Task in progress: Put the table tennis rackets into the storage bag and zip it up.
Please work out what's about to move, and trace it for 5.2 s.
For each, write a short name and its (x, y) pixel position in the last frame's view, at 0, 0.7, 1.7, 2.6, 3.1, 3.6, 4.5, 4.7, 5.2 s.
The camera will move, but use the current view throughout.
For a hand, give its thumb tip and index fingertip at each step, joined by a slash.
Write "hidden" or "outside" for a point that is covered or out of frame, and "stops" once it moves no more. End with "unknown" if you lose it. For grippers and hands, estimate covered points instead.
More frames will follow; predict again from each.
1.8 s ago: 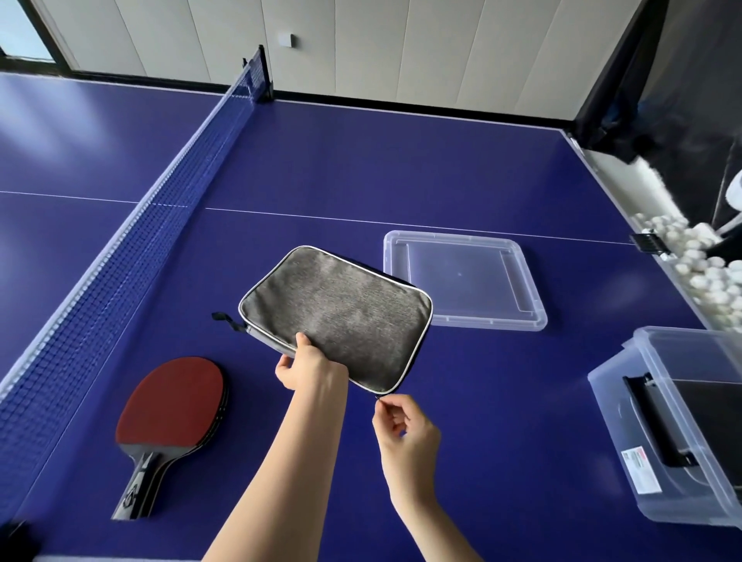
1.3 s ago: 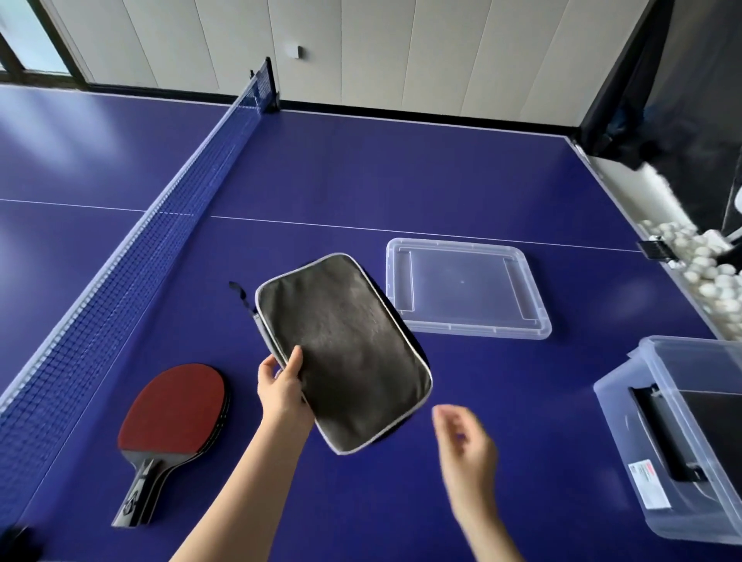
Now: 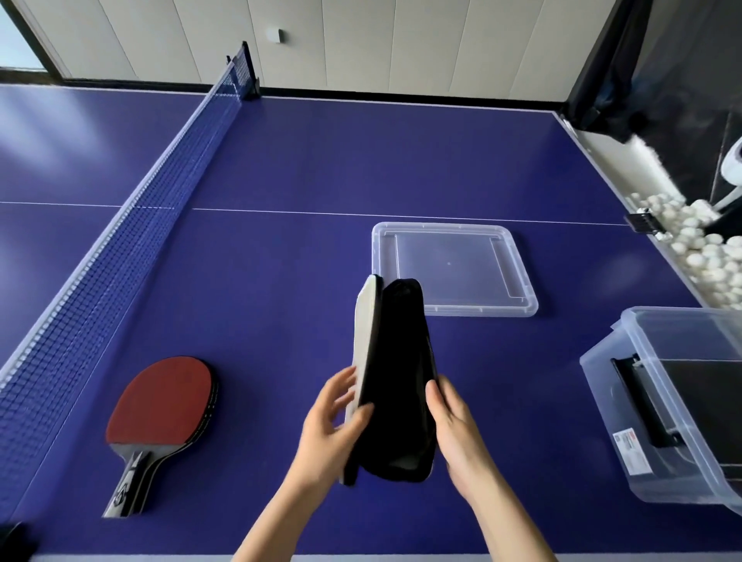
gray zippered racket bag: (392, 380) (376, 419) stops
stacked red table tennis rackets: (160, 418) (160, 418) (160, 418) (162, 415) (185, 405) (349, 394) (427, 396) stops
left hand: (366, 408)/(361, 371) (289, 434)/(266, 406) (331, 430)/(318, 392) (148, 417)/(129, 402) (167, 408)/(150, 395) (312, 402)/(309, 378) (394, 404)/(384, 385) (341, 399)/(319, 381) (284, 443)/(279, 426)
right hand: (427, 381)/(419, 376) (478, 428)/(487, 418) (399, 426)/(411, 388) (187, 414)/(222, 394) (211, 404)/(242, 379) (377, 404)/(396, 378) (454, 398)/(468, 380) (464, 411)/(479, 392) (438, 427)/(443, 411)

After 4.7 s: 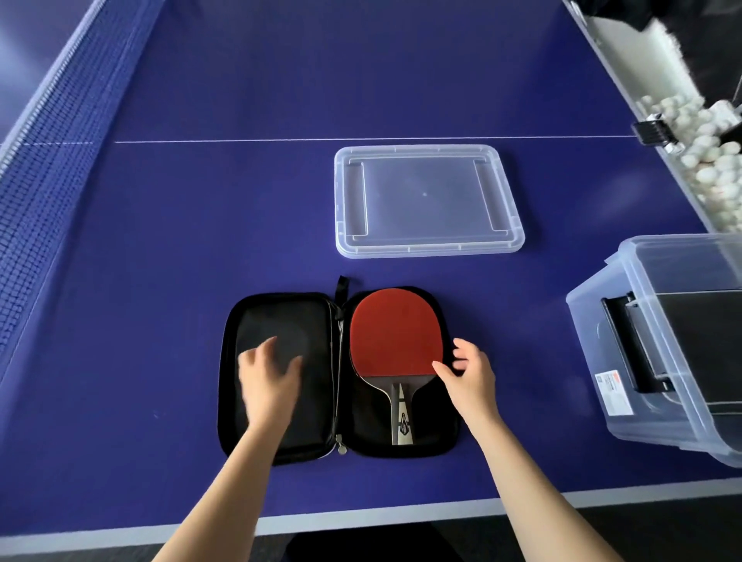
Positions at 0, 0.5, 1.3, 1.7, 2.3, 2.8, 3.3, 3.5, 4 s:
gray zippered racket bag: (340, 374) (333, 377) (402, 366) (402, 371) (413, 371) (380, 326) (324, 277) (310, 277) (306, 278)
left hand: (299, 359)/(274, 341) (233, 412)/(225, 396) (342, 376)/(327, 363) (376, 352)/(348, 350) (394, 354)/(369, 338) (353, 316)/(310, 305) (303, 276)/(257, 300) (291, 275)/(245, 303) (282, 273)/(230, 293)
right hand: (435, 363)/(454, 341) (404, 385)/(410, 367) (442, 358)/(456, 356) (444, 361)/(456, 344) (457, 362)/(457, 340) (464, 350)/(482, 329) (344, 371)/(370, 375) (356, 372)/(361, 376) (407, 361)/(411, 367)

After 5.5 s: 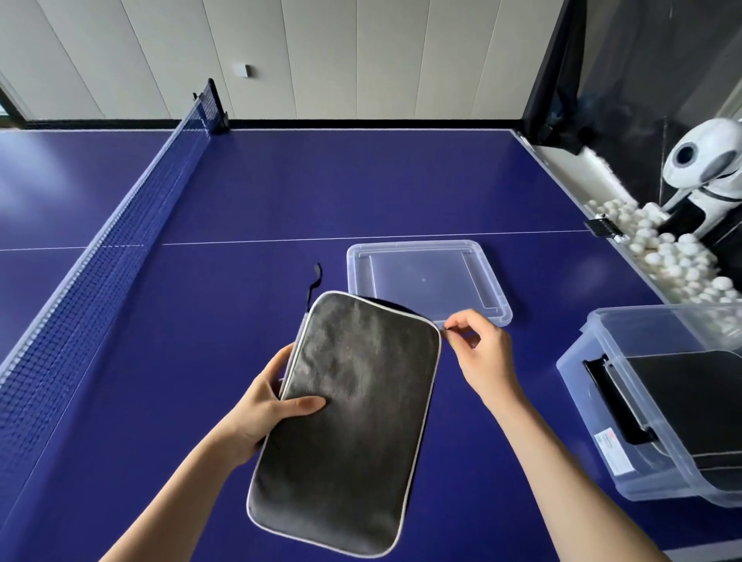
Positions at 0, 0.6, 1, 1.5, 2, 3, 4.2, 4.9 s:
gray zippered racket bag: (350, 419) (332, 448) (347, 438) (361, 390) (429, 417) (723, 468) (700, 323) (647, 381)
left hand: (326, 406)/(318, 347) (337, 426)/(355, 361) (339, 420)/(336, 358) (326, 383)/(312, 342) (384, 399)/(382, 357) outside outside (701, 413)/(649, 373)
right hand: (445, 331)/(446, 332) (385, 331)/(384, 328) (384, 321)/(388, 302) (386, 383)/(395, 358) (456, 415)/(478, 388) outside outside outside

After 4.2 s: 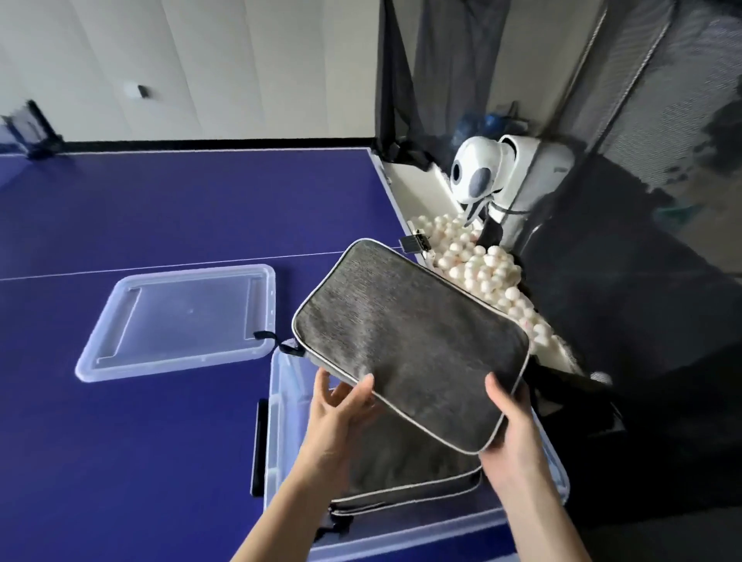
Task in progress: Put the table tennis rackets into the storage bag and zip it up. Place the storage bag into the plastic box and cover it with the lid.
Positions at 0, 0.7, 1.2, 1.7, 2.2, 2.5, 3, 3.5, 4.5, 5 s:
gray zippered racket bag: (412, 344) (396, 406) (394, 423) (392, 411) stops
clear plastic box lid: (185, 319) (185, 319) (185, 319) (185, 319) (185, 319) (185, 319) (185, 319) (188, 318) (196, 287) (232, 283)
left hand: (377, 381)/(360, 362) (346, 451)/(319, 408) (345, 466)/(318, 428) (348, 427)/(327, 388) (273, 372)/(242, 339) (175, 361)/(148, 329) (104, 341)/(79, 324) (118, 340)/(89, 346) (118, 315)/(84, 310) (138, 311)/(100, 301)
right hand: (480, 379)/(486, 356) (456, 389)/(463, 376) (447, 415)/(461, 407) (447, 391)/(474, 355) (352, 335)/(365, 301) (284, 321)/(300, 291) (250, 312)/(273, 295) (258, 316)/(279, 309) (271, 292)/(296, 274) (320, 295)/(349, 274)

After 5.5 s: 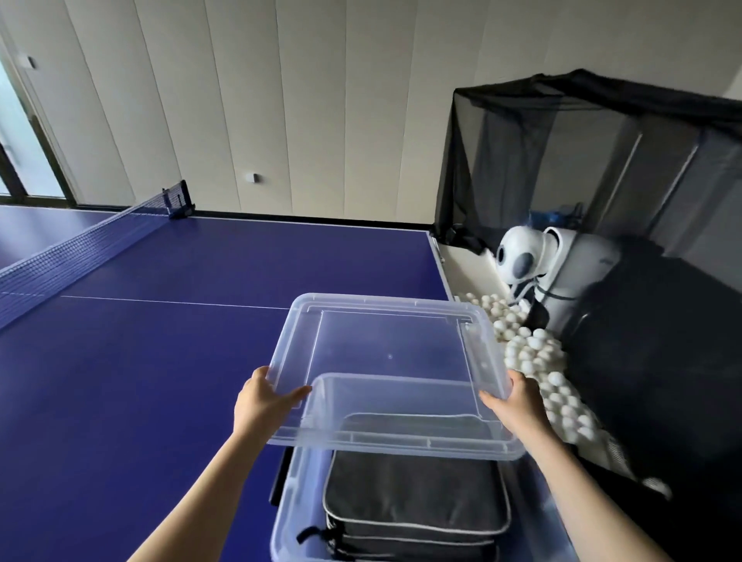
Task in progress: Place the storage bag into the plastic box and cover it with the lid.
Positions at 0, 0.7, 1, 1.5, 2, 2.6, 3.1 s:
clear plastic box lid: (391, 370) (426, 451) (423, 465) stops
left hand: (309, 387)/(269, 370) (336, 484)/(290, 458) (332, 496)/(287, 470) (324, 484)/(287, 472) (327, 461)/(296, 488) (318, 459)/(290, 475) (318, 460)/(291, 471)
right hand: (479, 394)/(502, 376) (528, 485)/(552, 473) (524, 496)/(552, 468) (526, 492)/(553, 476) (518, 466)/(545, 478) (520, 470)/(557, 473) (519, 478)/(556, 470)

